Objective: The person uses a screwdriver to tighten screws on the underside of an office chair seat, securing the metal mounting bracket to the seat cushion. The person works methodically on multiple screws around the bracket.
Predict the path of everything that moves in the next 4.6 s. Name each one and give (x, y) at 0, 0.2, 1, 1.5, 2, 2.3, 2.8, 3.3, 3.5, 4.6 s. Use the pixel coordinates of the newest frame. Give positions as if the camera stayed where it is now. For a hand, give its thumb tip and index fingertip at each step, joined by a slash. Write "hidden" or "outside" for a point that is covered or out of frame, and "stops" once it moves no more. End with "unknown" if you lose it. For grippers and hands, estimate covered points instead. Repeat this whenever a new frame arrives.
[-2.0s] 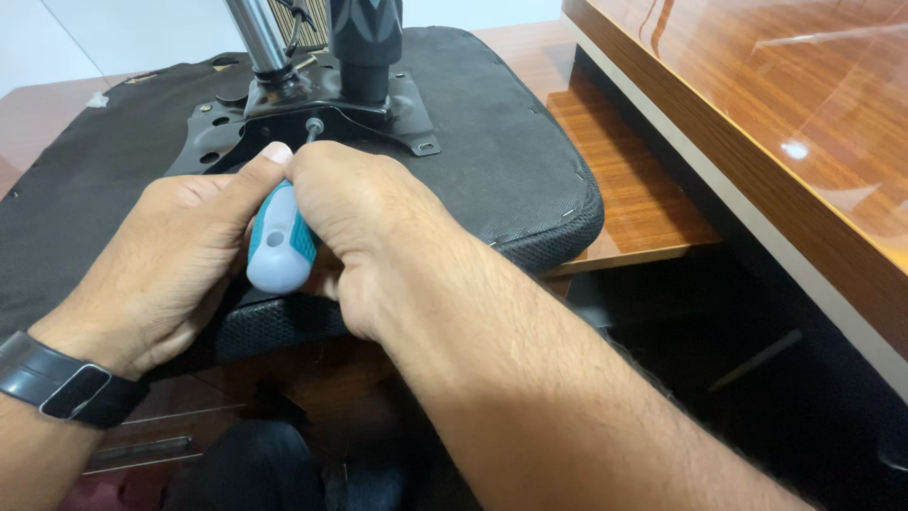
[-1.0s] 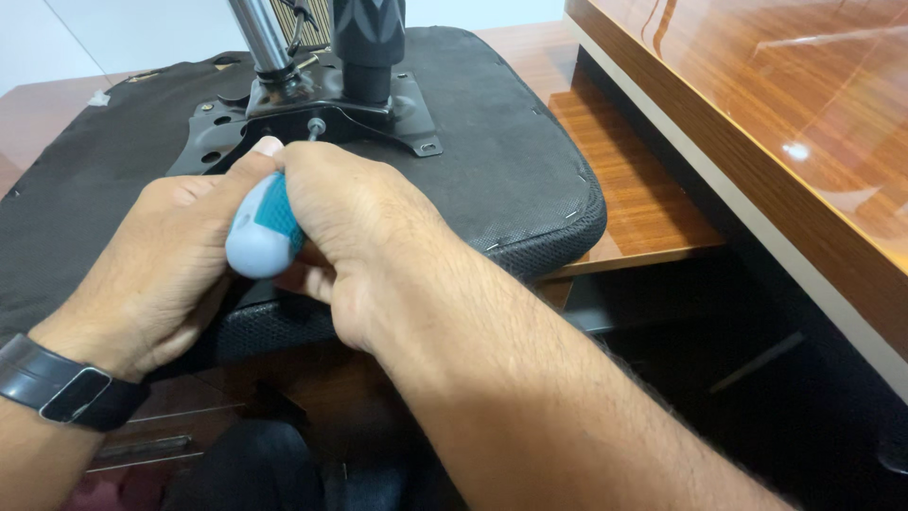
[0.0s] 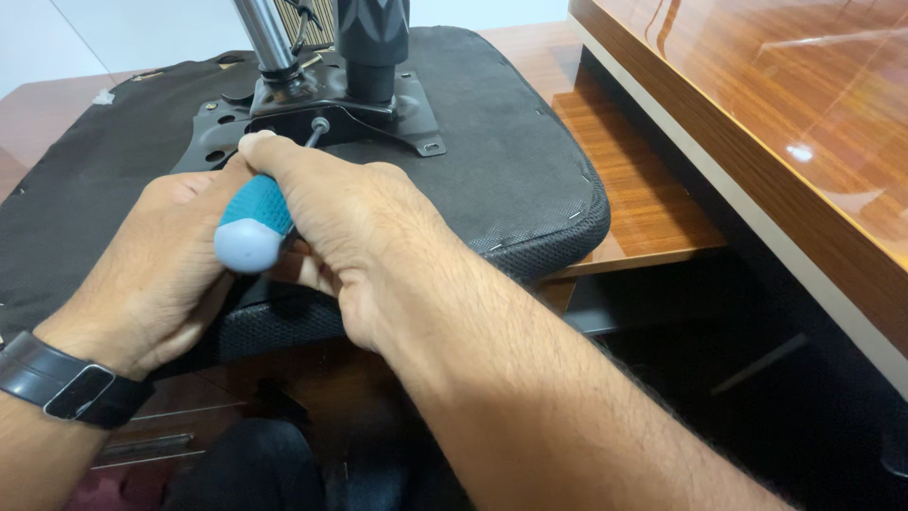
teal and grey screwdriver: (260, 213) (251, 218) (258, 216) (280, 217) (304, 220) (296, 218) (288, 222) (270, 228) (287, 225) (300, 214)
left hand: (254, 156)/(293, 210) (242, 149)/(286, 205) (265, 160)/(294, 208) (261, 156)/(295, 223) (273, 163)/(309, 211) (269, 159)/(290, 219) (270, 157)/(302, 214) (263, 150)/(300, 212) (264, 162)/(295, 221) (277, 153)/(300, 220)
right hand: (265, 157)/(277, 204) (273, 152)/(285, 208) (242, 165)/(265, 210) (305, 156)/(289, 184) (293, 160)/(290, 198) (264, 148)/(272, 183) (276, 145)/(282, 194) (285, 166)/(290, 207) (282, 157)/(288, 190) (328, 197)/(309, 199)

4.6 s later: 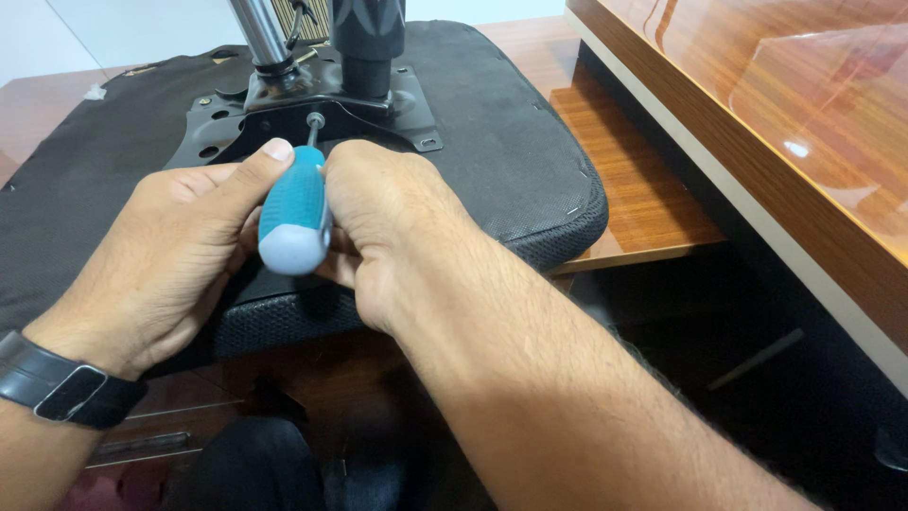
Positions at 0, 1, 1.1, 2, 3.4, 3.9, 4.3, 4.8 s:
teal and grey screwdriver: (297, 207) (310, 205) (314, 203) (281, 208) (252, 225) (259, 217) (253, 219) (288, 210)
left hand: (272, 144)/(297, 213) (268, 155)/(305, 203) (270, 160)/(303, 206) (267, 134)/(306, 212) (248, 144)/(275, 212) (250, 147)/(291, 197) (247, 139)/(289, 194) (270, 142)/(286, 211)
right hand: (325, 190)/(305, 192) (286, 139)/(289, 168) (290, 145)/(294, 171) (301, 158)/(295, 184) (267, 155)/(272, 210) (266, 164)/(272, 190) (272, 152)/(268, 193) (273, 150)/(269, 163)

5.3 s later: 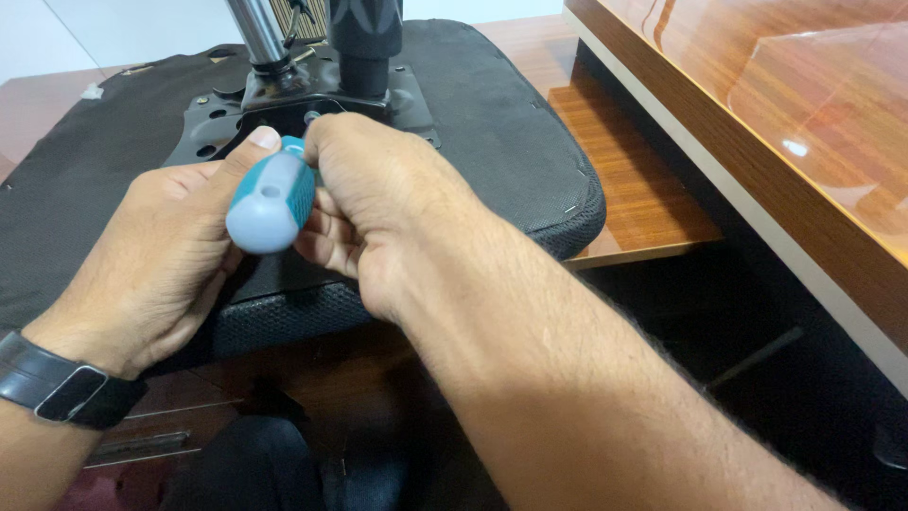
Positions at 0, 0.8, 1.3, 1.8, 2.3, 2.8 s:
teal and grey screwdriver: (275, 193) (278, 213) (291, 198) (276, 212) (260, 221) (269, 218)
left hand: (260, 134)/(291, 209) (254, 148)/(293, 204) (272, 136)/(300, 204) (258, 143)/(301, 202) (251, 132)/(293, 202) (263, 158)/(292, 198)
right hand: (306, 154)/(300, 170) (263, 131)/(266, 161) (302, 138)/(299, 173) (273, 141)/(276, 179) (270, 153)/(283, 197) (248, 137)/(256, 172)

